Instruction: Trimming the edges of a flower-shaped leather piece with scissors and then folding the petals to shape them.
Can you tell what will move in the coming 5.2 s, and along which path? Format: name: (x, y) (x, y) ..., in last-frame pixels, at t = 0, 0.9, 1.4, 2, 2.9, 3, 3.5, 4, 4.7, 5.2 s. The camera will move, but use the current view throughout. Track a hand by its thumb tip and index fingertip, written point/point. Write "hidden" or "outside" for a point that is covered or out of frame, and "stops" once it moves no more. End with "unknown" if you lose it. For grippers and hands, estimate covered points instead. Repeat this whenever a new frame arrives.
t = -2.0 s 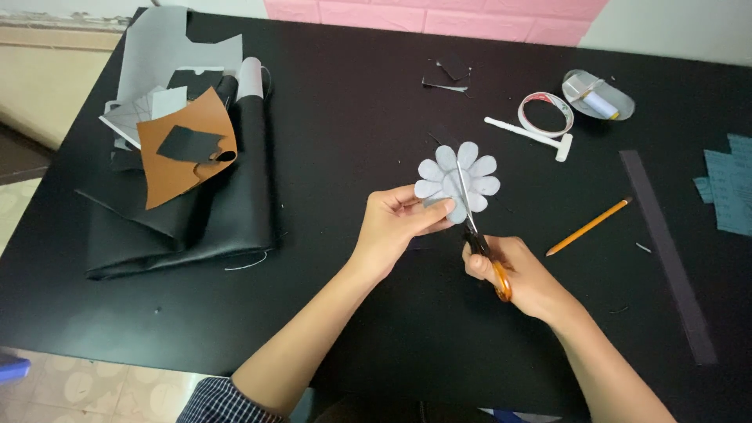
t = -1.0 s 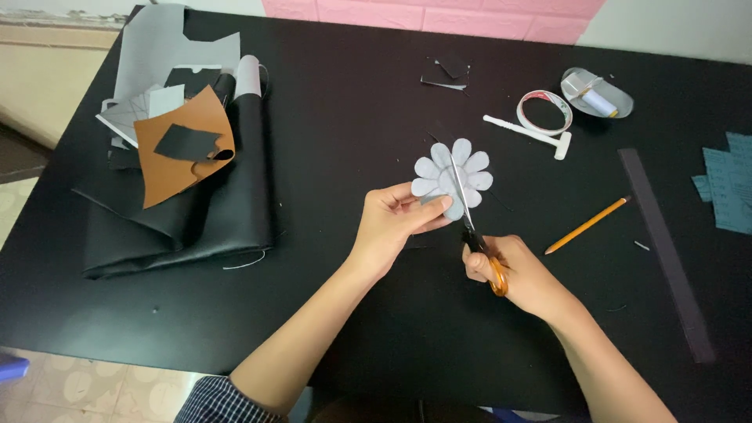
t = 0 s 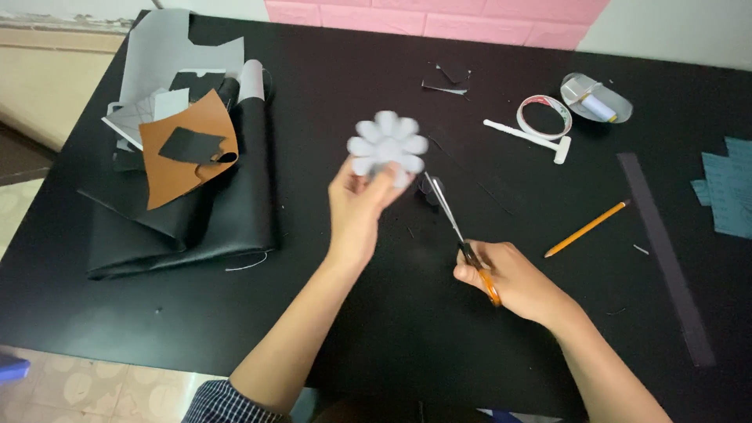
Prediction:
flower-shaped leather piece: (388, 148) (432, 164) (438, 174) (448, 181) (445, 180) stops
left hand: (399, 166)/(392, 146) (427, 181)/(430, 170) (442, 194)/(436, 177) (454, 204)/(446, 184) (449, 201)/(443, 180) (449, 202)/(442, 179) (447, 203)/(441, 181) (443, 191)/(437, 173) stops

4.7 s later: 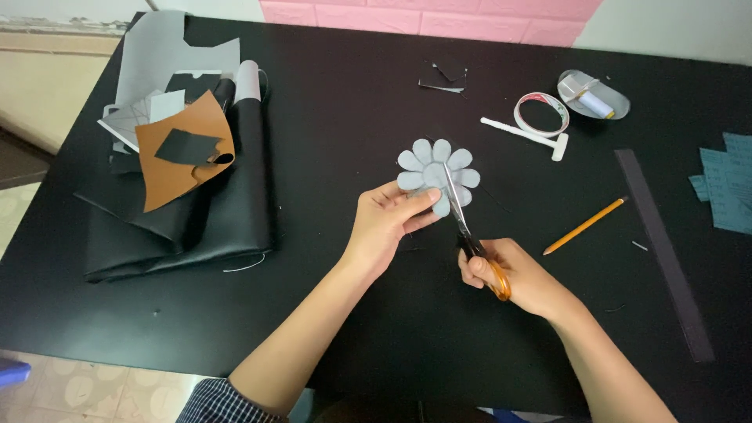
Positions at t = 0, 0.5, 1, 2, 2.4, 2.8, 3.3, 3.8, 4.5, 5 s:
flower-shaped leather piece: (438, 176) (437, 176) (434, 174) (434, 175) (399, 152) (431, 186) (457, 216) (454, 215) (452, 217) (458, 222)
orange-handled scissors: (468, 237) (467, 238) (466, 237) (465, 237) (458, 243) (526, 205) (536, 207) (540, 212) (533, 217) (502, 228)
left hand: (439, 194)/(436, 180) (439, 192)/(435, 178) (438, 192)/(434, 175) (438, 192)/(434, 175) (411, 173)/(403, 160) (452, 201)/(435, 189) (472, 232)/(466, 221) (469, 227)/(464, 213) (468, 230)/(460, 217) (469, 237)/(463, 227)
right hand: (451, 252)/(466, 283) (450, 255)/(469, 286) (449, 257)/(474, 287) (448, 259)/(479, 287) (442, 265)/(466, 290) (465, 218)/(476, 221) (476, 221)/(491, 231) (483, 226)/(494, 208) (485, 222)/(493, 221) (477, 231)/(484, 232)

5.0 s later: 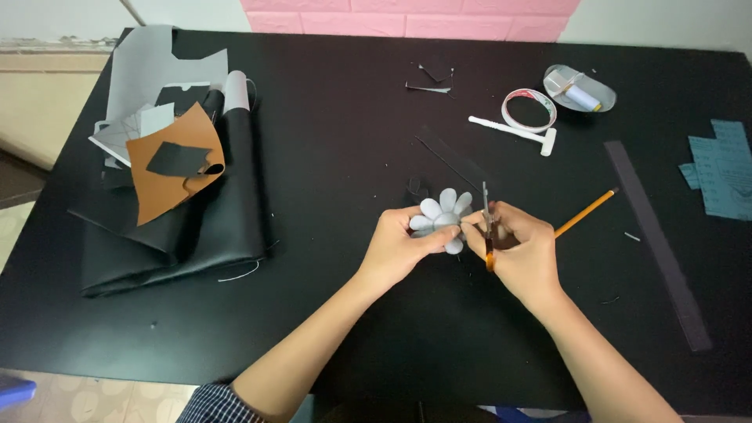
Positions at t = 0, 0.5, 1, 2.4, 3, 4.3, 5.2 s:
flower-shaped leather piece: (445, 220) (441, 217) (436, 212) (385, 176) (434, 190) (451, 216) (451, 227)
orange-handled scissors: (489, 223) (494, 218) (506, 209) (478, 214) (512, 199) (515, 208) (505, 209)
left hand: (456, 234)/(451, 224) (454, 228)/(449, 219) (453, 223)/(447, 211) (396, 175)/(394, 171) (432, 204)/(430, 194) (449, 224)/(451, 223) (448, 236)/(453, 232)
right hand: (464, 228)/(471, 228) (466, 227)/(471, 222) (472, 219)/(479, 222) (453, 229)/(465, 258) (463, 215)/(468, 220) (465, 230)/(472, 229) (458, 236)/(478, 247)

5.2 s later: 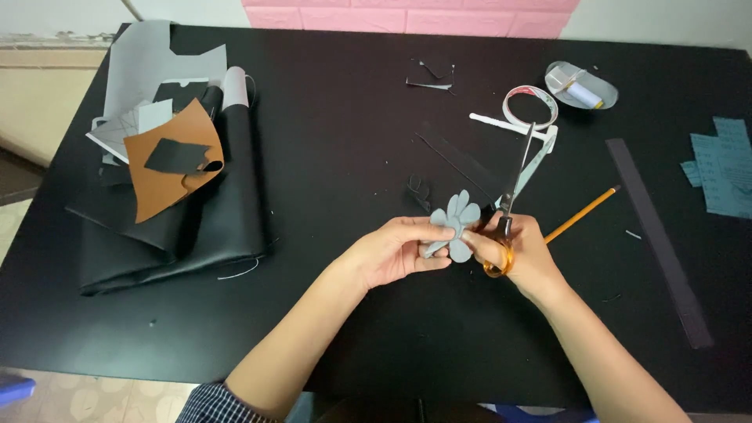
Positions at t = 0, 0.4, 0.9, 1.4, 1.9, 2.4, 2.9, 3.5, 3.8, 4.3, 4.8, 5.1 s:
flower-shaped leather piece: (454, 226) (417, 178) (435, 188) (441, 192) (440, 190) (431, 173) (425, 172) (443, 187) (442, 186) (396, 163) (416, 194) (419, 187)
orange-handled scissors: (508, 208) (496, 200) (455, 232) (455, 233) (454, 232) (451, 234) (453, 233) (458, 227) (457, 226) (485, 216) (503, 187) (494, 192)
left hand: (450, 235)/(455, 231) (422, 188)/(416, 168) (433, 199)/(423, 177) (436, 205)/(415, 179) (436, 204)/(415, 179) (423, 190)/(418, 181) (422, 189)/(413, 177) (442, 205)/(434, 194) (441, 204)/(434, 189) (398, 176)/(395, 166) (402, 191)/(412, 199) (384, 187)/(412, 178)
right hand: (461, 235)/(480, 246) (488, 209)/(471, 242) (444, 249)/(454, 276) (443, 250)/(455, 272) (448, 249)/(457, 274) (443, 254)/(456, 272) (441, 251)/(452, 271) (454, 243)/(453, 266) (450, 241)/(452, 266) (472, 244)/(486, 229) (506, 205)/(520, 198) (502, 200)/(511, 189)

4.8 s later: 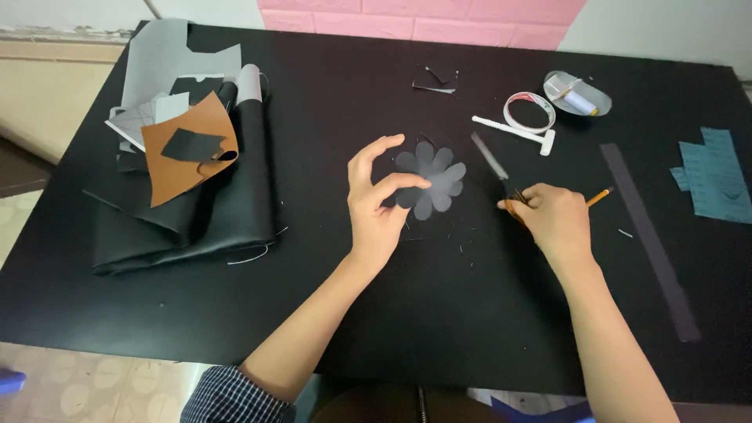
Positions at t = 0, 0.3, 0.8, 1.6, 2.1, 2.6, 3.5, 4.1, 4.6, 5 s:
flower-shaped leather piece: (429, 181) (430, 175) (443, 190) (464, 206) (463, 198) (472, 204) (470, 200) (468, 205) (456, 197) (460, 216)
left hand: (415, 178)/(425, 186) (398, 176)/(424, 167) (437, 188)/(429, 169) (456, 201)/(455, 187) (451, 194)/(456, 189) (460, 211)/(468, 198) (449, 208)/(455, 180) (457, 208)/(454, 182) (452, 201)/(446, 190) (457, 209)/(454, 213)
right hand: (509, 202)/(522, 195) (504, 197)/(513, 187) (503, 190)/(486, 203) (486, 204)/(482, 213) (478, 218)/(468, 214) (476, 208)/(494, 170) (470, 209)/(472, 187) (479, 203)/(481, 188) (534, 174)/(497, 188) (475, 208)/(472, 198)

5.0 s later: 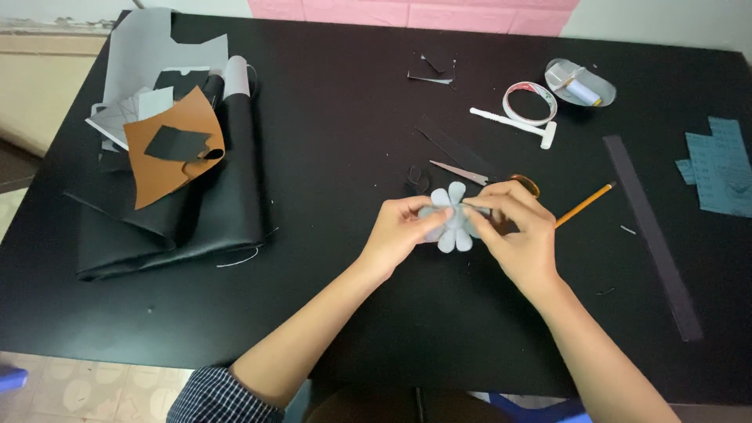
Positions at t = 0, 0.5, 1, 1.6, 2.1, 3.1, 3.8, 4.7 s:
flower-shaped leather piece: (455, 217) (448, 219) (378, 162) (415, 185) (427, 195) (454, 218) (445, 214) (451, 220)
left hand: (452, 211)/(448, 214) (456, 206)/(451, 207) (367, 152)/(375, 154) (410, 175)/(412, 165) (422, 186)/(427, 176) (454, 212)/(455, 210) (442, 207)/(433, 210) (446, 211)/(445, 212)
right hand: (471, 209)/(467, 199) (474, 213)/(460, 207) (727, 174)/(655, 172) outside (684, 261)/(721, 251) (461, 217)/(459, 212) (302, 256)/(298, 239) (392, 90)/(386, 101)

